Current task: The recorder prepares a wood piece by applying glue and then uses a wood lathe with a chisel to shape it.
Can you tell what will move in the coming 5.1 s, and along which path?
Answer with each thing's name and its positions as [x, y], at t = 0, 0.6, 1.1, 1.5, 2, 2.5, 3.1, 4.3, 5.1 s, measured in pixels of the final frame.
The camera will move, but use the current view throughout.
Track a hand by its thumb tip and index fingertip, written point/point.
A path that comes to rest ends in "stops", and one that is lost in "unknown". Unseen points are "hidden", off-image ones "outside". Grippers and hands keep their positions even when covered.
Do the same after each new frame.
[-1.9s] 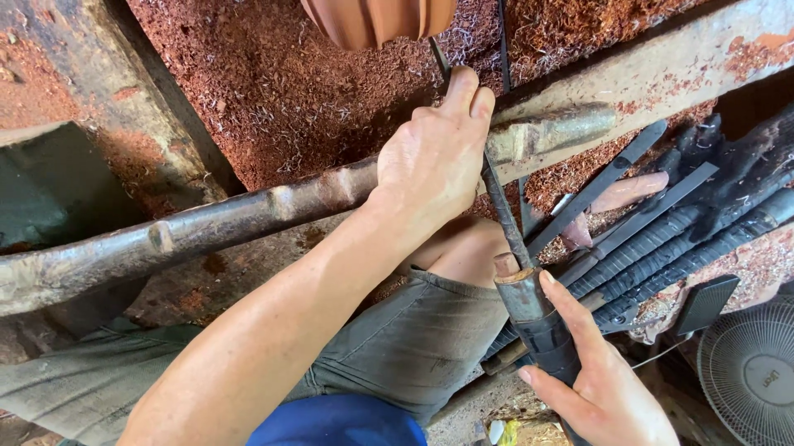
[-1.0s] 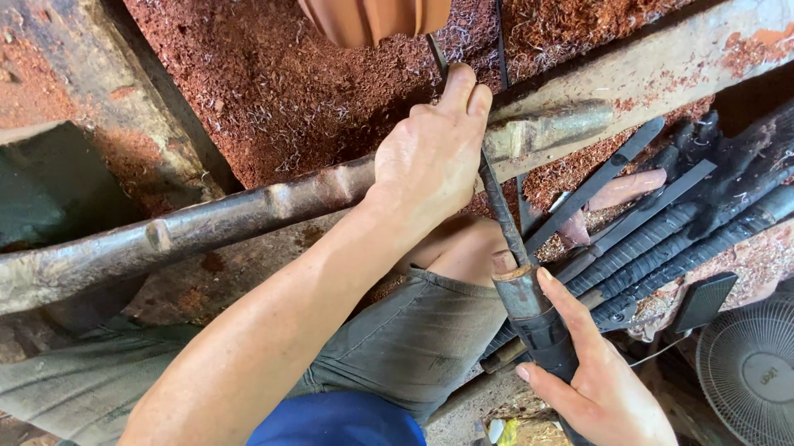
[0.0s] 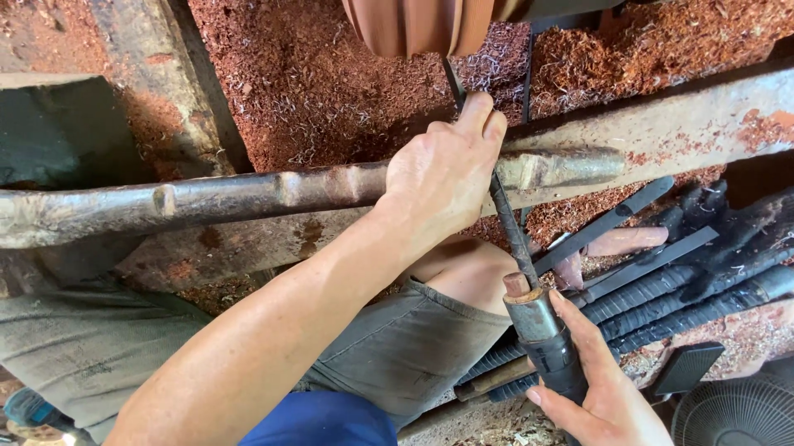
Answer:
long chisel with black-wrapped handle: [527, 269] [528, 268] [522, 273] [516, 278] [511, 288] [505, 318] [507, 342] [403, 329] [402, 318]
long notched metal tool rest bar: [288, 191] [288, 191] [288, 191] [288, 191] [288, 191] [288, 191] [288, 191] [296, 205] [311, 201]
left hand: [461, 177]/[487, 118] [465, 175]/[484, 122] [466, 175]/[486, 127] [466, 184]/[494, 128] [463, 191]/[497, 131] outside unknown
right hand: [534, 392]/[552, 298] [534, 393]/[552, 297] [522, 398]/[545, 299] [510, 402]/[540, 307] [491, 409]/[524, 313] [494, 429]/[528, 341] outside/[547, 386] outside/[434, 384] outside/[427, 373]

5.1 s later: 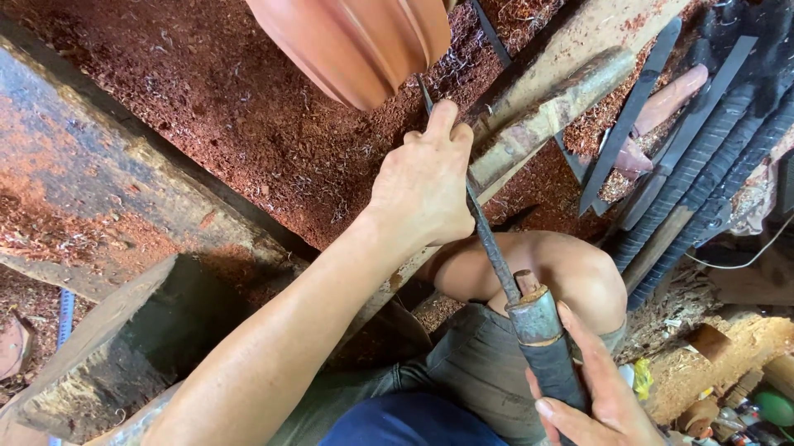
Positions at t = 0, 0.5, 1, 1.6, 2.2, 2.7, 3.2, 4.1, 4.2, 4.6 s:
long chisel with black-wrapped handle: [510, 287] [509, 288] [510, 287] [511, 284] [517, 279] [563, 285] [613, 220] [593, 208] stops
long notched metal tool rest bar: [378, 243] [378, 243] [378, 243] [378, 243] [378, 243] [373, 247] [397, 224] stops
left hand: [450, 203]/[451, 141] [450, 201]/[452, 145] [449, 202]/[452, 136] [451, 200]/[451, 137] [453, 200]/[445, 147] [460, 193]/[492, 131] [477, 150]/[470, 126] [471, 160]/[454, 116] stops
right hand: [545, 415]/[558, 317] [543, 412]/[556, 316] [543, 409]/[558, 312] [546, 402]/[561, 307] [559, 398]/[570, 302] [636, 328]/[621, 301] [724, 322]/[679, 246] [697, 319]/[655, 237] [697, 322]/[656, 239] [694, 327]/[655, 244]

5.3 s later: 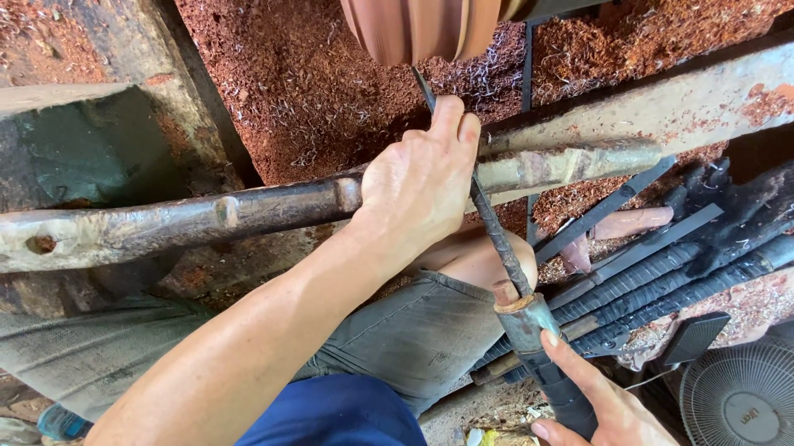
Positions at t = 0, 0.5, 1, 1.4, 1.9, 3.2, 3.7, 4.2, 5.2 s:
long chisel with black-wrapped handle: [520, 281] [517, 280] [516, 279] [515, 279] [514, 282] [508, 301] [502, 310] [497, 315] [468, 304]
long notched metal tool rest bar: [347, 196] [347, 196] [347, 196] [347, 196] [347, 196] [348, 194] [347, 197] [347, 197] [325, 206]
left hand: [444, 178]/[453, 129] [446, 179]/[454, 125] [445, 177]/[454, 127] [444, 179]/[454, 122] [443, 180]/[456, 123] [451, 202]/[476, 135] [439, 7]/outside [439, 51]/outside [428, 202]/[448, 164]
right hand: [542, 425]/[555, 340] [540, 424]/[550, 338] [538, 423]/[547, 338] [535, 421]/[542, 331] [531, 419]/[539, 333] [509, 440]/[531, 355] unknown

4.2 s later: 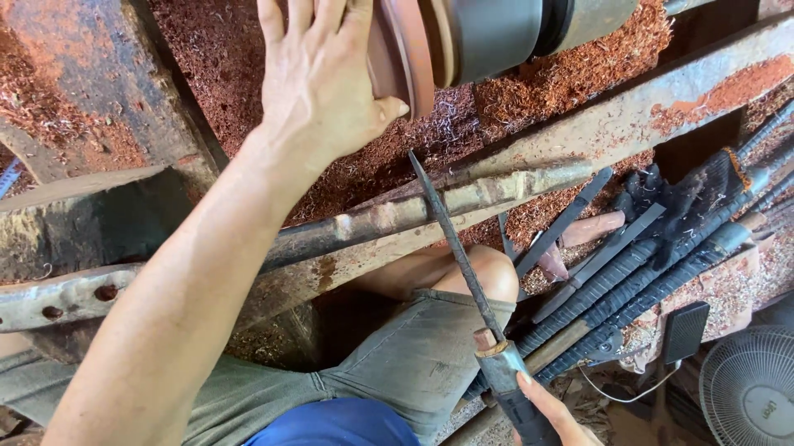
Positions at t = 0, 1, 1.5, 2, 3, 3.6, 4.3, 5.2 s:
long chisel with black-wrapped handle: [494, 330] [459, 314] [453, 302] [450, 300] [445, 300] [446, 301] [468, 328] [465, 339]
long notched metal tool rest bar: [342, 229] [326, 242] [324, 237] [324, 237] [324, 237] [324, 237] [331, 241] [342, 242]
left hand: [399, 113]/outside [411, 227]/[423, 196] [412, 221]/[414, 196] [412, 223]/[415, 196] [411, 223]/[417, 195] [408, 224]/[417, 195] [416, 223]/[438, 186] [426, 237]/[458, 200]
right hand: [520, 437]/[517, 387] outside/[486, 374] outside/[480, 368] outside/[478, 371] outside/[471, 368] outside/[472, 371] outside/[498, 395] [493, 417]/[466, 426]

